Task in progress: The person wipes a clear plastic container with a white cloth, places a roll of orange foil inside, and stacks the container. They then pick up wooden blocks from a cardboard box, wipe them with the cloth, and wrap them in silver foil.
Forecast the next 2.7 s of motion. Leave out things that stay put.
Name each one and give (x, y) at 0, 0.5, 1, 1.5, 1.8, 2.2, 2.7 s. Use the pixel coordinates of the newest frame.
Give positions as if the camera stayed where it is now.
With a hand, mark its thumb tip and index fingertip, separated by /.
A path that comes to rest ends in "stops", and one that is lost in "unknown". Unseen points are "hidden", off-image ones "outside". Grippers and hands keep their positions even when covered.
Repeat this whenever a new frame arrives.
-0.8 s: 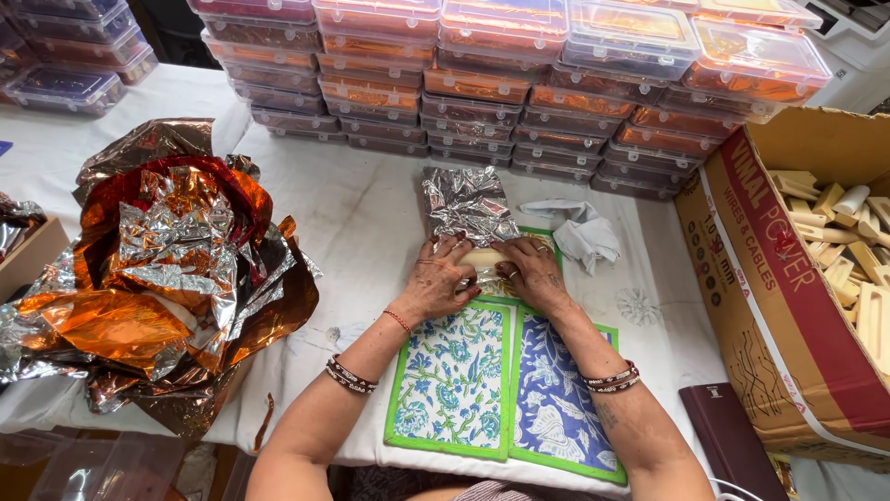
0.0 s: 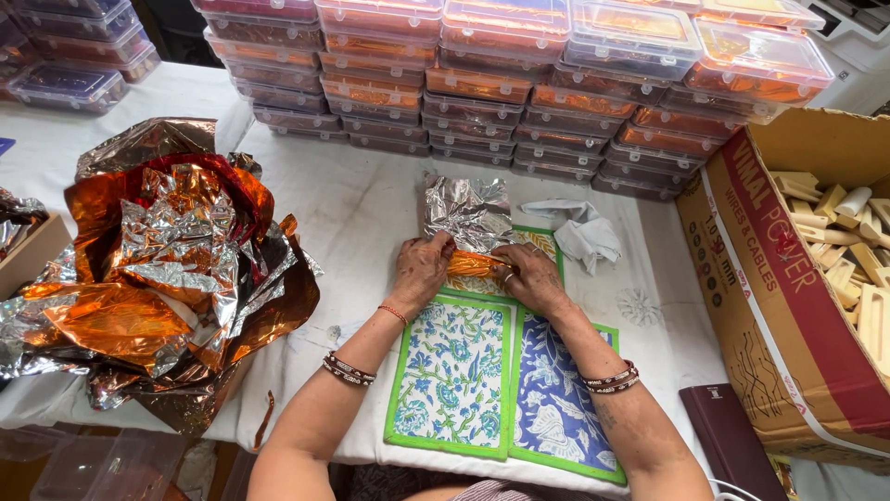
left hand: (453, 248)/(452, 248) (472, 274)/(472, 256) (462, 269)/(470, 250) (456, 269)/(467, 248) (458, 270)/(467, 250) (454, 268)/(465, 249) (458, 258)/(462, 251)
right hand: (496, 271)/(495, 253) (500, 259)/(495, 250) (516, 250)/(519, 240) (534, 234)/(528, 218) (519, 240)/(515, 219) (506, 267)/(504, 245) (503, 265)/(496, 250)

